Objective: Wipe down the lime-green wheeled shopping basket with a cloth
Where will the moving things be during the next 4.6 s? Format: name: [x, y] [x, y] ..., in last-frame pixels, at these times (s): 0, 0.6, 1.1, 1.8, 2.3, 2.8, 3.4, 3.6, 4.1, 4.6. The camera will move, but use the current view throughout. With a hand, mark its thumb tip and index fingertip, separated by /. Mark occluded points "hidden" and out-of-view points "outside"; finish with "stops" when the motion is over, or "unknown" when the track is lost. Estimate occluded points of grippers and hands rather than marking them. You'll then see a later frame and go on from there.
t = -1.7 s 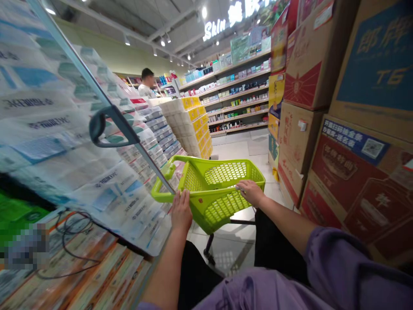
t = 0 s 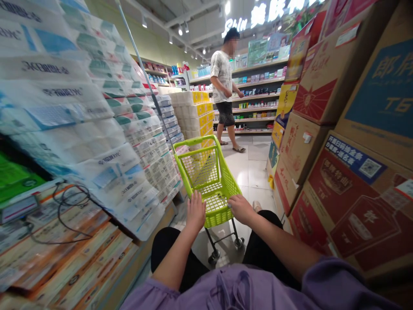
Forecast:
lime-green wheeled shopping basket: [208, 183] [206, 181] [209, 180] [211, 180] [209, 184] [206, 182] [206, 187] [208, 189] stops
small grey-white cloth: [218, 207] [210, 208] [202, 206] [218, 205] [218, 188] [219, 172] [211, 189] [234, 177] [222, 185] [218, 203]
left hand: [204, 204]/[201, 194] [207, 215]/[207, 205] [201, 222]/[203, 206] [199, 221]/[202, 206] [179, 217]/[183, 202] [193, 207]/[191, 198] [188, 210]/[189, 197] [187, 210]/[188, 198] [200, 207]/[203, 191] [201, 207]/[205, 191]
right hand: [232, 208]/[226, 205] [217, 212]/[209, 205] [208, 214]/[200, 206] [219, 212]/[214, 209] [213, 218]/[209, 214] [225, 179]/[215, 170] [215, 194]/[208, 189] [233, 180]/[229, 178] [228, 201]/[216, 194] [225, 207]/[212, 204]

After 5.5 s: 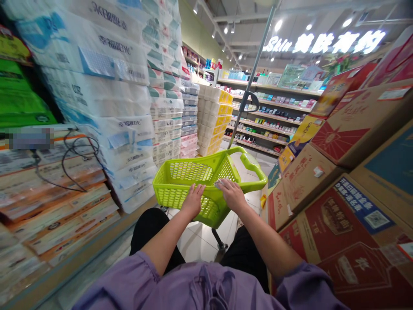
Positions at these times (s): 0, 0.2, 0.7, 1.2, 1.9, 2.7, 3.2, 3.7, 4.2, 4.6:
lime-green wheeled shopping basket: [205, 187] [205, 187] [204, 185] [206, 186] [205, 188] [207, 190] [212, 185] [228, 179] [233, 182] [228, 186]
small grey-white cloth: [220, 184] [233, 183] [207, 187] [249, 185] [245, 188] [254, 191] [242, 200] [238, 180] [226, 179] [232, 188]
left hand: [197, 202]/[204, 187] [195, 201]/[202, 187] [196, 203]/[203, 189] [202, 202]/[205, 188] [217, 207]/[215, 191] [216, 209]/[215, 192] [211, 198]/[208, 181] [228, 198]/[225, 177] [226, 189]/[222, 169] [226, 191]/[228, 180]
right hand: [223, 193]/[215, 186] [239, 187]/[233, 183] [212, 195]/[207, 187] [252, 187]/[247, 186] [248, 189]/[246, 188] [260, 191]/[254, 190] [251, 201]/[240, 195] [243, 185]/[238, 171] [227, 188]/[223, 175] [232, 192]/[237, 170]

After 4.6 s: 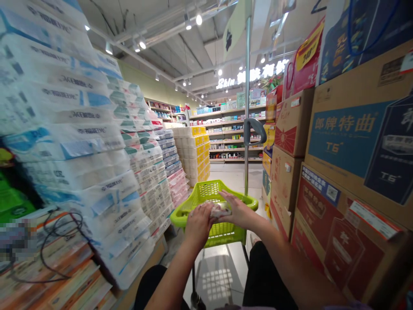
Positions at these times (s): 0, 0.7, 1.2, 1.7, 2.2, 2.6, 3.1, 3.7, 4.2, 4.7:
small grey-white cloth: [218, 211] hidden hidden hidden [175, 190] [190, 222] [203, 212] [203, 210] hidden hidden
left hand: [214, 216]/[213, 205] [197, 211]/[196, 203] [190, 212]/[191, 206] [195, 213]/[196, 208] [180, 192]/[175, 186] [191, 216]/[191, 217] [198, 215]/[202, 207] [197, 216]/[200, 209] [188, 214]/[190, 216] [187, 213]/[190, 209]
right hand: [219, 215]/[217, 192] [222, 215]/[219, 208] [212, 221]/[208, 210] [214, 220]/[210, 211] [215, 219]/[212, 210] [218, 220]/[214, 211] stops

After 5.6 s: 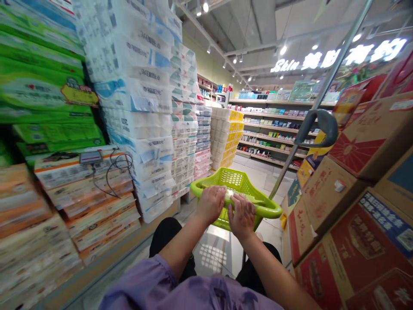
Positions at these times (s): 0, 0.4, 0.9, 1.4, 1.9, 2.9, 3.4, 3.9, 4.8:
small grey-white cloth: hidden hidden hidden hidden [230, 191] [243, 194] [243, 197] [243, 201] [248, 201]
left hand: [219, 195]/[222, 190] [211, 193]/[213, 192] [212, 194]/[216, 190] [217, 188]/[220, 187] [227, 187]/[229, 181] [227, 199]/[226, 192] [228, 200]/[228, 192] [228, 203]/[230, 193] [232, 205]/[233, 193]
right hand: [231, 204]/[231, 198] [232, 205]/[231, 198] [230, 204]/[230, 198] [227, 205]/[227, 197] [230, 201]/[232, 186] [237, 190]/[242, 187] [239, 191]/[236, 193] [235, 200]/[233, 199] [244, 203]/[241, 196]

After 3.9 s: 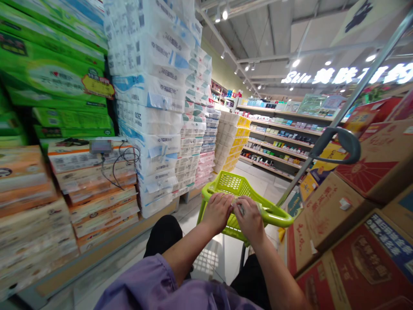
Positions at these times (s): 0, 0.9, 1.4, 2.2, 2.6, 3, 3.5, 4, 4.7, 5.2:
lime-green wheeled shopping basket: [237, 204] [241, 205] [241, 205] [239, 202] [236, 202] [236, 199] [232, 198] [227, 201] [220, 199] [221, 200]
small grey-white cloth: [248, 208] [253, 209] [254, 207] [232, 204] [253, 206] [236, 200] [226, 194] [237, 197] [252, 201] [235, 203]
left hand: [232, 208]/[234, 198] [236, 210]/[237, 199] [233, 207]/[235, 197] [230, 205]/[231, 194] [226, 203]/[228, 193] [226, 201]/[228, 191] [223, 199]/[225, 190] [228, 201]/[225, 189] [230, 204]/[231, 195] [228, 206]/[229, 196]
right hand: [239, 205]/[238, 205] [248, 210]/[246, 202] [251, 209]/[250, 202] [235, 208]/[232, 198] [250, 210]/[248, 200] [240, 206]/[237, 196] [234, 203]/[230, 193] [245, 203]/[245, 197] [249, 200]/[248, 204] [238, 210]/[235, 201]

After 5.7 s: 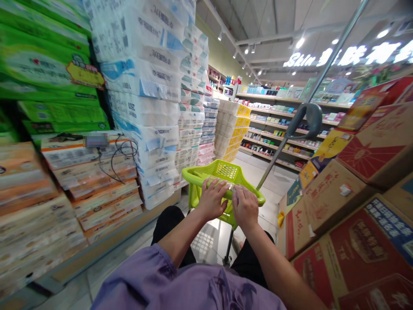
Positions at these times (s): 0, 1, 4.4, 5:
lime-green wheeled shopping basket: [222, 189] [221, 191] [218, 186] [215, 181]
small grey-white cloth: [234, 190] [213, 187] hidden [234, 189]
left hand: [228, 201]/[232, 187] [216, 192]/[211, 178] [201, 179]/[201, 170] [219, 189]/[223, 181]
right hand: [234, 195]/[234, 187] [214, 195]/[211, 182] unknown

